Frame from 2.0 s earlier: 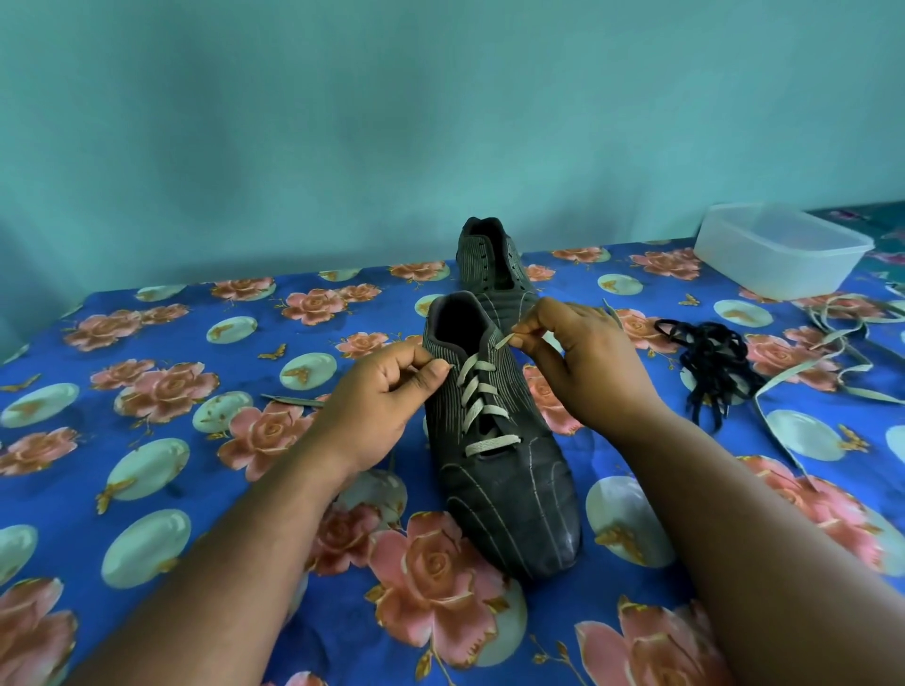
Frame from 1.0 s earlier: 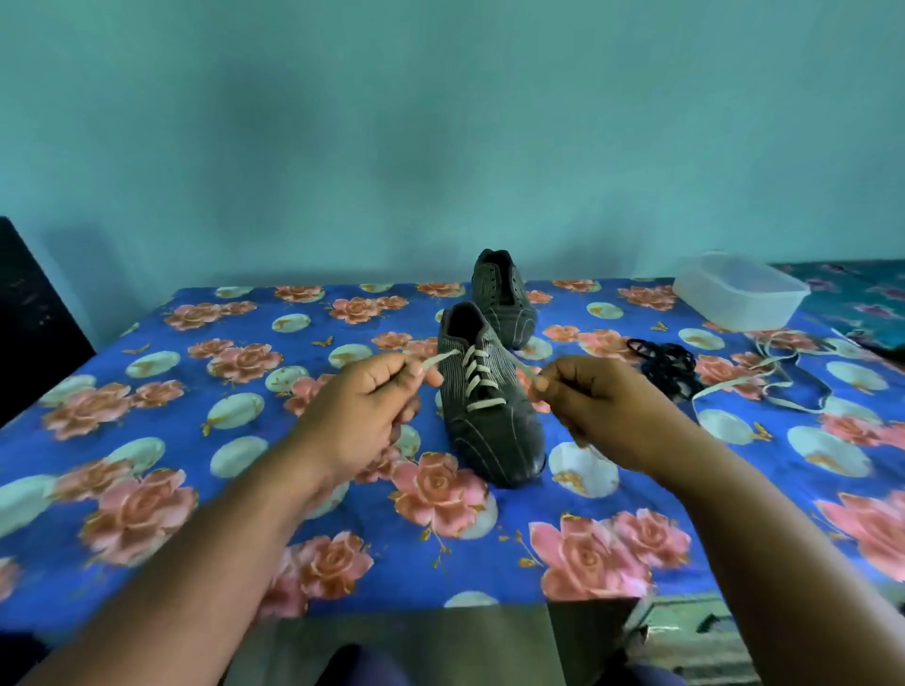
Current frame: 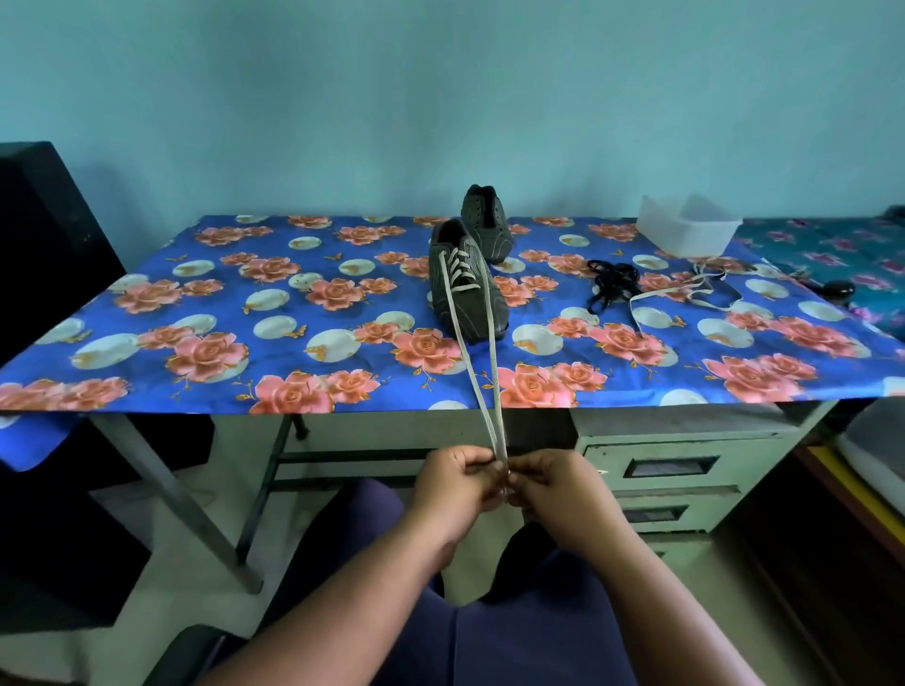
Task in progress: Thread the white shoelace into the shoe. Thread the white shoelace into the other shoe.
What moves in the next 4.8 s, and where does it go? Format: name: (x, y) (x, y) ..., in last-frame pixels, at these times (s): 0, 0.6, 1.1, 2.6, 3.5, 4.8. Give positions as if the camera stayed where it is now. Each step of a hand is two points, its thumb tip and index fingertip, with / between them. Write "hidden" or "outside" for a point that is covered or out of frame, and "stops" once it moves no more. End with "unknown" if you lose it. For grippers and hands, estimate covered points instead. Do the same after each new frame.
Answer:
black shoe with white stitching: (465, 283) (465, 283) (465, 283) (261, 243) stops
black shoe with white stitching: (486, 223) (486, 223) (486, 223) (486, 223) (483, 229) (485, 272)
white shoelace: (462, 273) (462, 271) (462, 271) (255, 232) stops
left hand: (502, 469)/(503, 462) (476, 483)/(483, 480) (420, 314)/(419, 311) (239, 257)/(241, 250) (482, 236)/(469, 230) (528, 320)/(517, 293)
right hand: (512, 479)/(497, 481) (529, 477)/(522, 484) (507, 301)/(511, 306) (273, 249)/(298, 250) (498, 240)/(506, 238) (624, 326)/(652, 337)

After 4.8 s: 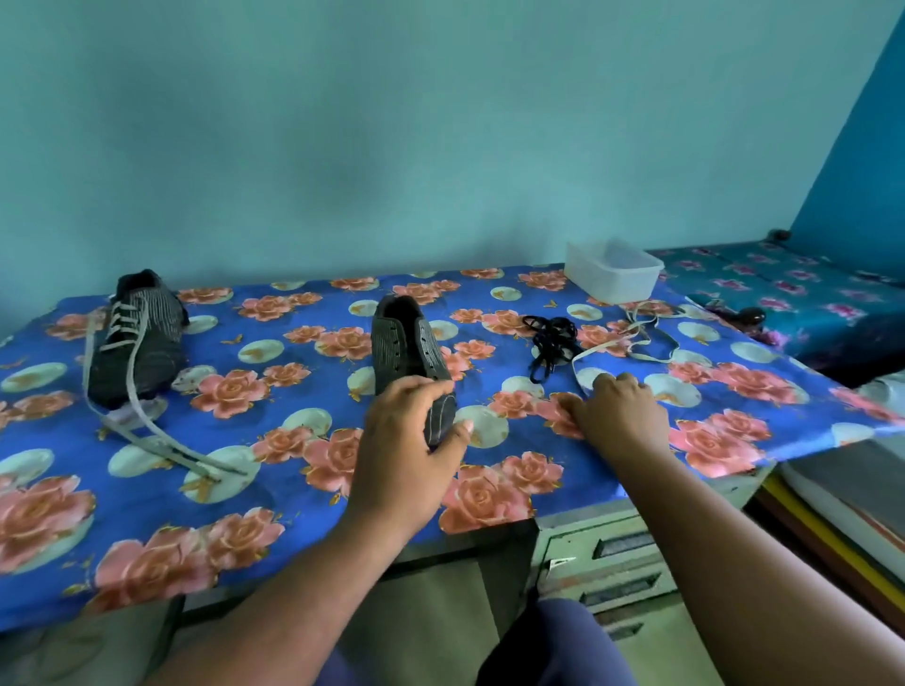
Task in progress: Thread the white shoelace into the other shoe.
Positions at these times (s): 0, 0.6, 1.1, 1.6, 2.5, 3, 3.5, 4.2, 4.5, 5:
white shoelace: (632, 339) (620, 354) (615, 367) (610, 373) (593, 385) (565, 412) (432, 424) (417, 433) (398, 431) (426, 441)
left hand: (465, 420)/(449, 386) (489, 417)/(502, 435) (422, 440)/(410, 452) (376, 434)/(380, 445) (344, 436)/(336, 441) (398, 433)/(396, 422) (304, 422)/(291, 426) (368, 424)/(358, 432) (306, 429)/(303, 427) (404, 439)/(392, 445)
right hand: (572, 397)/(602, 404) (492, 426)/(489, 447) (438, 449)/(452, 464) (395, 437)/(409, 456) (416, 440)/(432, 457) (412, 440)/(432, 457) (453, 423)/(461, 441) (432, 435)/(442, 450) (458, 432)/(466, 448) (423, 445)/(433, 458)

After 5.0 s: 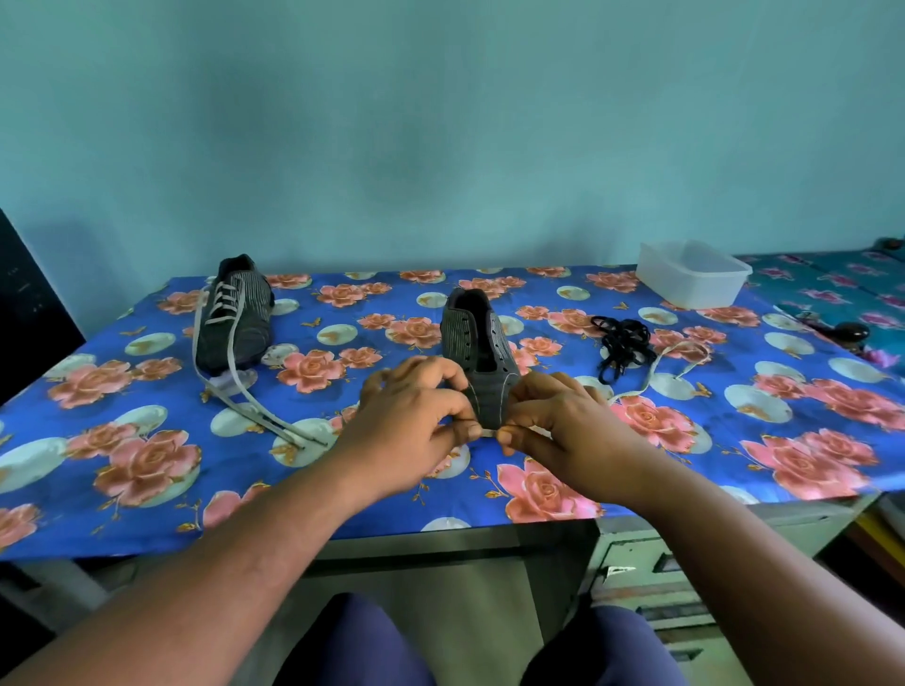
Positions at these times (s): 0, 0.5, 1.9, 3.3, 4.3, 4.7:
black shoe with white stitching: (478, 358) (478, 358) (478, 358) (486, 361) (494, 386) (492, 384)
white shoelace: (486, 433) (467, 438) (445, 409) (517, 400) (513, 415) (499, 422)
left hand: (478, 425)/(466, 430) (410, 412)/(400, 391) (422, 406)/(418, 411) (509, 382)/(492, 380) (500, 382)/(498, 389) (511, 410)/(485, 363)
right hand: (498, 432)/(505, 447) (544, 428)/(547, 449) (564, 416)/(566, 439) (527, 377)/(531, 386) (509, 391)/(528, 387) (504, 381)/(505, 390)

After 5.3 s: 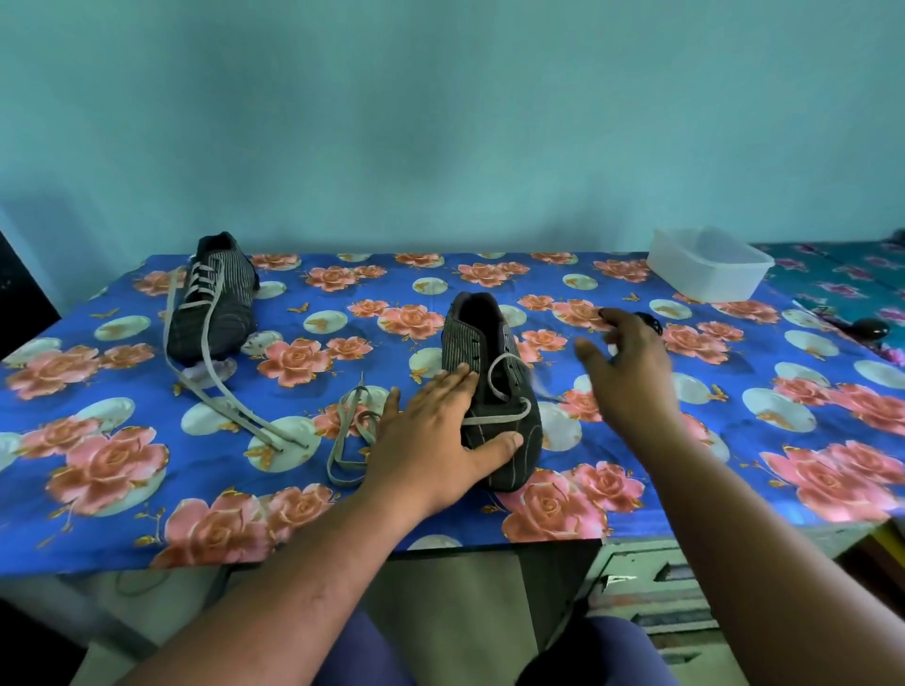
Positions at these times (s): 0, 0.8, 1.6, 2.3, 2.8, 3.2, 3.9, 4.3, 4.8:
white shoelace: (495, 419) (497, 432) (496, 430) (480, 423) (460, 425) (481, 438) (489, 442) (491, 441) (506, 382)
left hand: (517, 430)/(475, 365) (518, 431)/(476, 366) (519, 433)/(476, 368) (361, 372)/(346, 367) (360, 363)/(362, 371) (448, 392)/(453, 387) (461, 393)/(458, 391) (490, 412)/(465, 414) (490, 413)/(465, 368)
right hand: (578, 341)/(593, 321) (523, 381)/(522, 385) (519, 387)/(517, 383) (521, 367)/(522, 352) (472, 432)/(479, 426) (495, 382)/(493, 384) (483, 397)/(472, 388) (479, 400)/(475, 399) (596, 309)/(600, 317)

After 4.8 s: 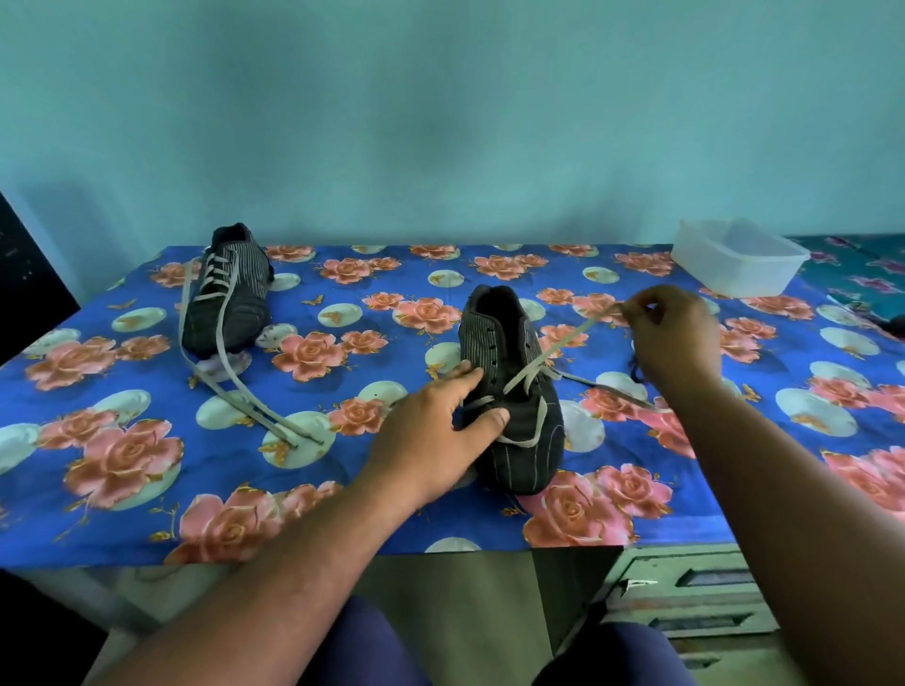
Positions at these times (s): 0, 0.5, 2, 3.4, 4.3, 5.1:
white shoelace: (526, 378) (526, 377) (523, 374) (518, 394) (522, 395) (532, 373)
left hand: (513, 411)/(485, 364) (516, 417)/(487, 365) (529, 428)/(489, 366) (507, 393)/(505, 377) (510, 391)/(505, 379) (532, 353)/(526, 370)
right hand: (623, 302)/(626, 311) (517, 383)/(511, 367) (608, 284)/(608, 288) (535, 404)/(540, 397) (541, 388)/(545, 391) (566, 337)/(550, 336)

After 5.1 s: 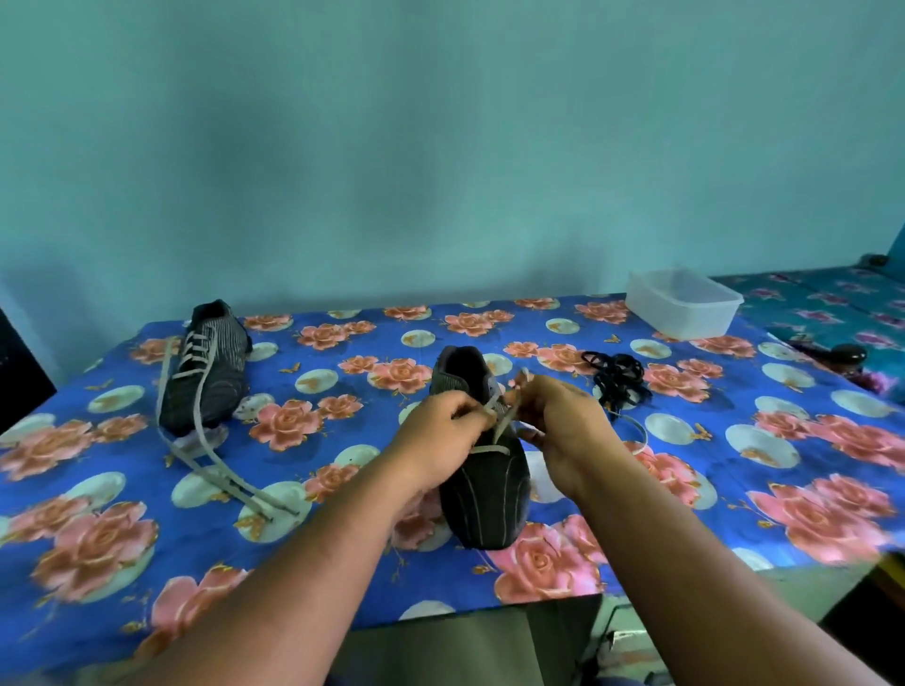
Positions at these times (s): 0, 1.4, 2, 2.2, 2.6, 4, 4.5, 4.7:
white shoelace: (495, 429) (482, 243) (479, 443) (480, 446) (469, 437) (479, 437) (496, 449) (495, 450)
left hand: (493, 409)/(489, 425) outside (402, 185)/(400, 177) (421, 382)/(411, 345) (482, 468)/(462, 405) (478, 474)/(458, 413) (483, 480)/(456, 418) (489, 479)/(457, 418)
right hand: (524, 392)/(509, 392) outside (569, 197)/(531, 184) (532, 360)/(510, 362) (471, 448)/(475, 436) (491, 411)/(498, 413) (626, 230)/(608, 242) (613, 211)/(598, 227)

